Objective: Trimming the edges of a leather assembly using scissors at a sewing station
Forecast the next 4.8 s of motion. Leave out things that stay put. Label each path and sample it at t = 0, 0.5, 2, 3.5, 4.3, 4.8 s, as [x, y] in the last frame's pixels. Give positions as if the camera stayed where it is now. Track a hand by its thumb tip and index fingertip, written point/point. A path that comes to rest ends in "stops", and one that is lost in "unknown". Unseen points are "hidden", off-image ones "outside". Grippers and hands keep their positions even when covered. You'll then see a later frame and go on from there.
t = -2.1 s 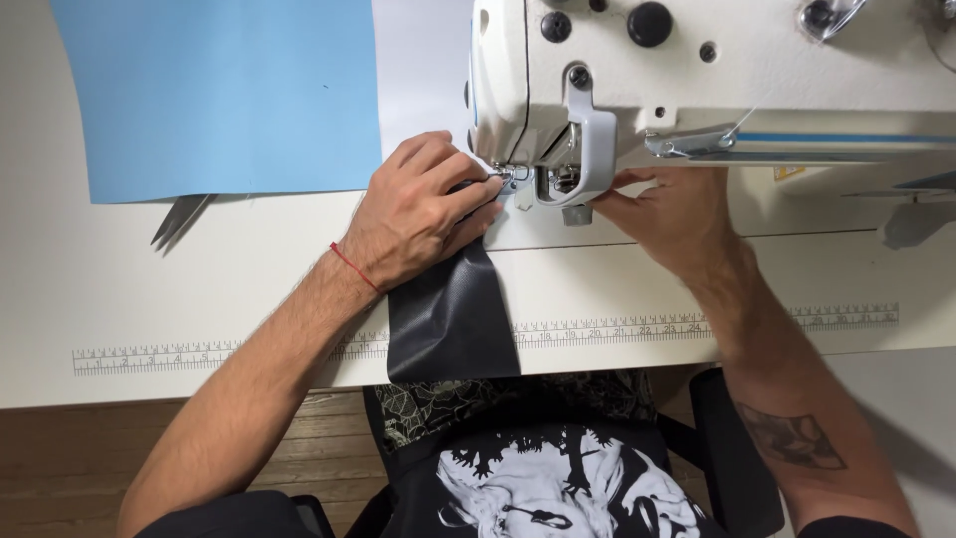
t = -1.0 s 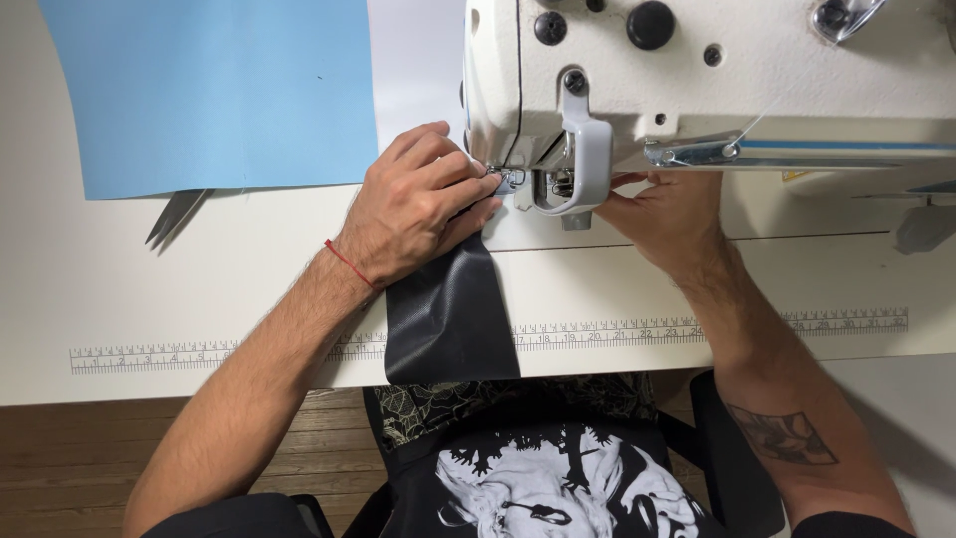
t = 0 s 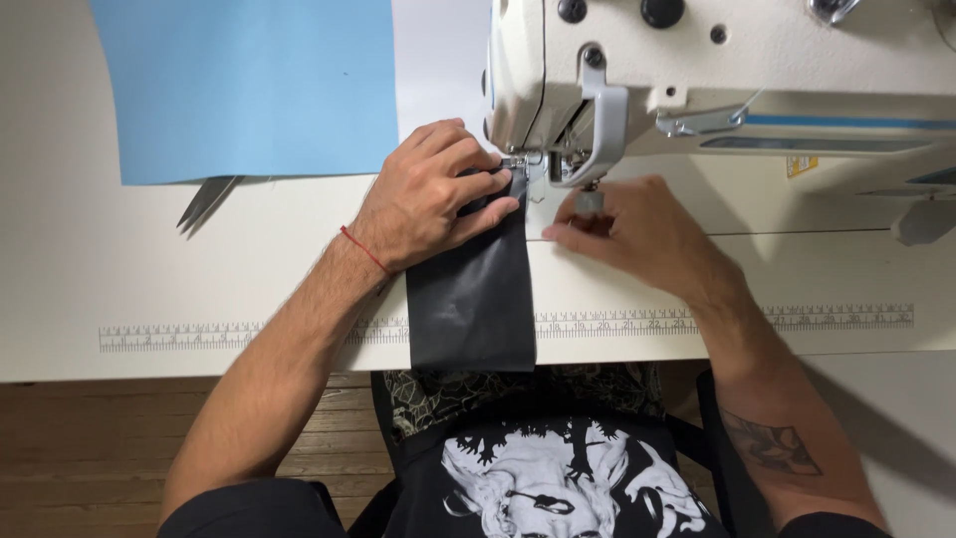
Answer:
blue, white and black leather assembly: [326, 108] [329, 110] [326, 93] [341, 289] [334, 260] [383, 300]
left hand: [512, 194]/[499, 183] [508, 201]/[506, 182] [351, 194]/[375, 119] [498, 390]/[486, 365] [449, 196]/[480, 180] [432, 184]/[457, 184]
right hand: [551, 234]/[559, 234] [574, 242]/[575, 212] [550, 409]/[578, 394] [696, 303]/[673, 262] [455, 406]/[460, 418] [540, 438]/[540, 413]

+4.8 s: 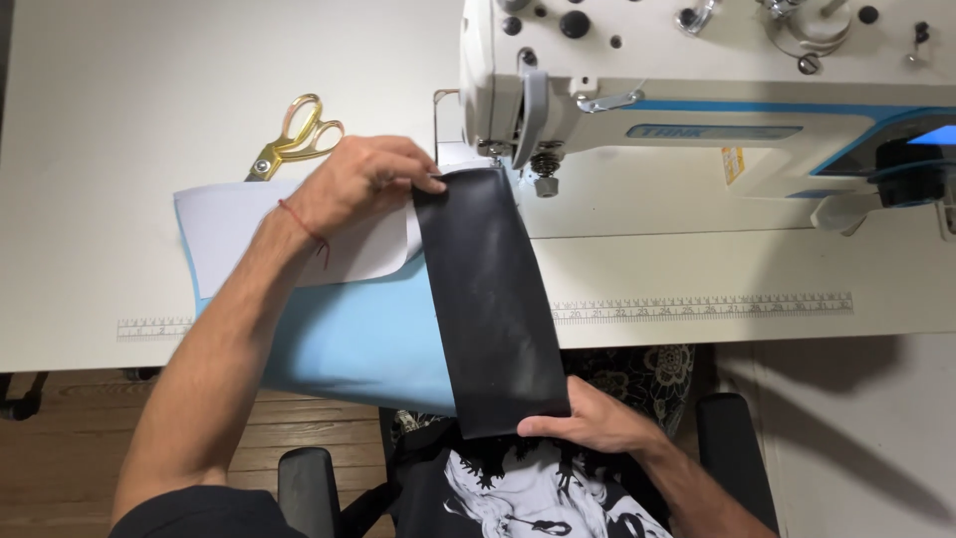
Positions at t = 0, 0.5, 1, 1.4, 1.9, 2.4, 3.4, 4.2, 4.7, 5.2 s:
blue, white and black leather assembly: [373, 299] [361, 291] [375, 293] [361, 286] [354, 291] [347, 295] [347, 290] [348, 293] [346, 285] [345, 283]
left hand: [418, 191]/[439, 190] [401, 176]/[428, 180] [440, 208]/[436, 218] [424, 195]/[444, 188] [490, 254]/[488, 199] [492, 229]/[495, 190] [537, 246]/[494, 167] [521, 242]/[494, 180] [496, 244]/[498, 183] [491, 247]/[496, 189]
right hand: [519, 426]/[521, 409] [503, 395]/[553, 411] [564, 400]/[563, 403] [494, 407]/[538, 420] [495, 403]/[520, 382] [487, 404]/[534, 417] [476, 412]/[531, 416] [479, 404]/[526, 413] [491, 394]/[501, 404] [480, 402]/[500, 408]

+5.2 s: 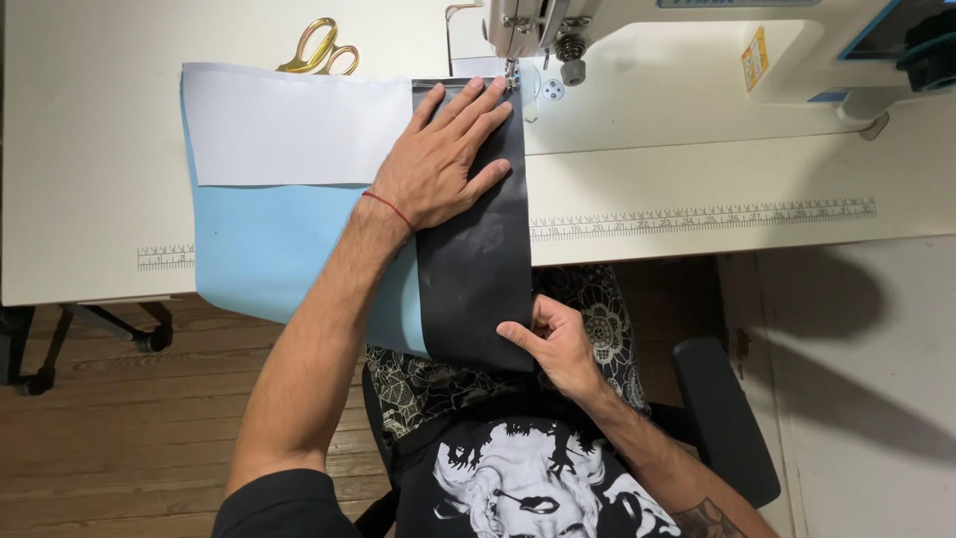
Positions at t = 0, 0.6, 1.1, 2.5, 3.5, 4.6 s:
blue, white and black leather assembly: [360, 215] [359, 211] [359, 215] [356, 215] [357, 200] [353, 187]
left hand: [508, 163]/[511, 104] [500, 166]/[505, 102] [500, 169]/[505, 101] [498, 163]/[513, 101] [499, 148]/[500, 90] [504, 157]/[501, 84]
right hand: [500, 328]/[521, 333] [499, 322]/[535, 337] [503, 321]/[536, 336] [500, 319]/[536, 332] [502, 302]/[532, 317] [506, 302]/[535, 314]

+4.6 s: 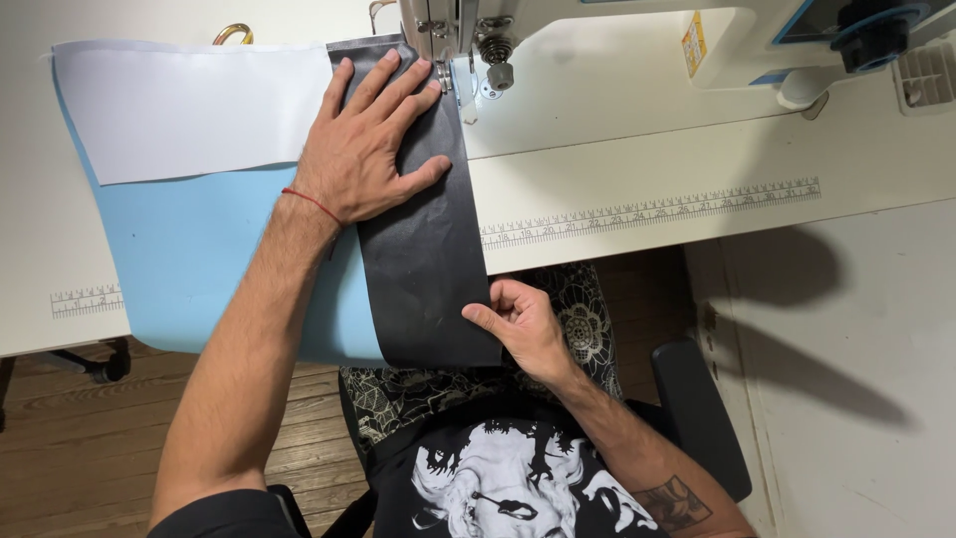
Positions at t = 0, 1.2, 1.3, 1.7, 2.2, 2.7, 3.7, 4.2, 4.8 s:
blue, white and black leather assembly: [287, 205] [285, 200] [285, 197] [286, 181] [287, 171] [288, 171] [287, 156] [292, 159] [300, 172]
left hand: [447, 162]/[438, 83] [456, 179]/[444, 90] [446, 174]/[441, 90] [447, 162]/[441, 75] [445, 147]/[436, 61] [447, 176]/[447, 97] [445, 154]/[441, 94] [444, 174]/[447, 102] [471, 322]/[474, 282]
right hand: [465, 310]/[496, 320] [481, 318]/[513, 344] [481, 318]/[513, 346] [477, 307]/[509, 335] [478, 298]/[503, 320] [479, 306]/[514, 329] [478, 295]/[509, 319] [472, 313]/[493, 327] [494, 335]/[470, 322]

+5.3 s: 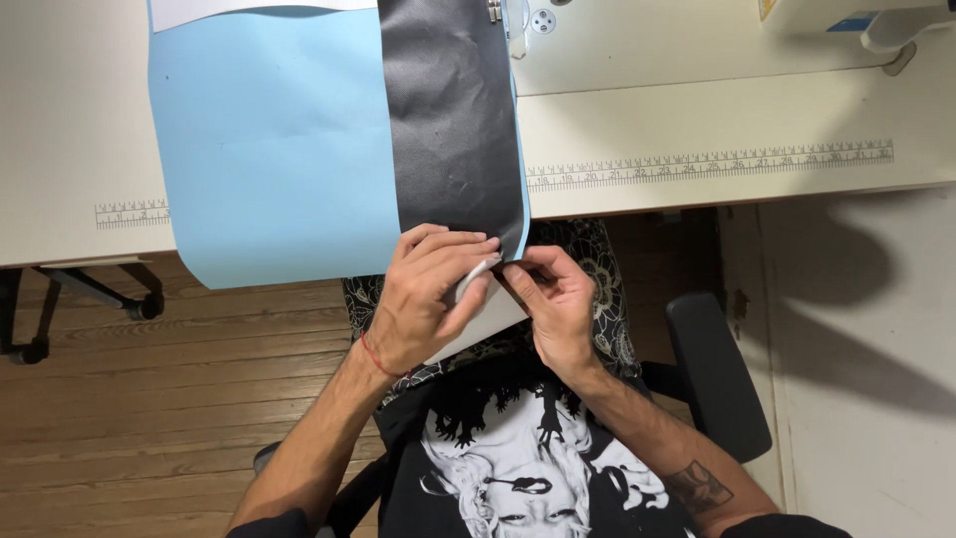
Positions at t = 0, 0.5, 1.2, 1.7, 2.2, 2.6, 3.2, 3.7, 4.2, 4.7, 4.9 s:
blue, white and black leather assembly: [338, 97] [341, 96] [333, 90] [334, 91] [366, 109] [367, 113] [348, 106] [342, 108] [322, 88] stops
left hand: [489, 274]/[498, 261] [483, 261]/[493, 254] [528, 298]/[523, 274] [470, 158]/[475, 149] outside outside outside outside outside outside outside
right hand: [511, 266]/[515, 254] [508, 257]/[516, 250] [526, 256]/[518, 243] [524, 249]/[525, 245] [558, 271]/[552, 267] [602, 69]/[599, 86] outside outside outside outside outside

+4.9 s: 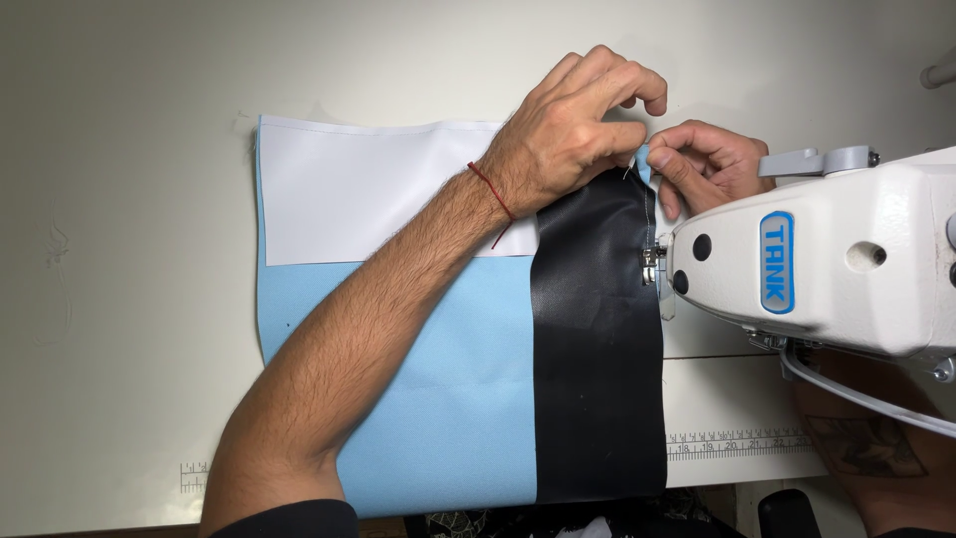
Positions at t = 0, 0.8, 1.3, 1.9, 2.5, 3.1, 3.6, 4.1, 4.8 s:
left hand: [642, 128]/[620, 155] [647, 136]/[645, 137] [627, 133]/[617, 151] [631, 146]/[604, 153] [634, 177]/[608, 158] [630, 155]/[616, 155] [621, 165]/[622, 148] [618, 164]/[636, 131] [345, 250]/[273, 172]
right hand: [653, 147]/[646, 160] [661, 141]/[654, 154] [657, 145]/[649, 160] [639, 150]/[638, 154] [636, 160]/[634, 158] [639, 152]/[639, 152] [646, 148]/[647, 154] [681, 156]/[698, 120] [690, 460]/[695, 427]

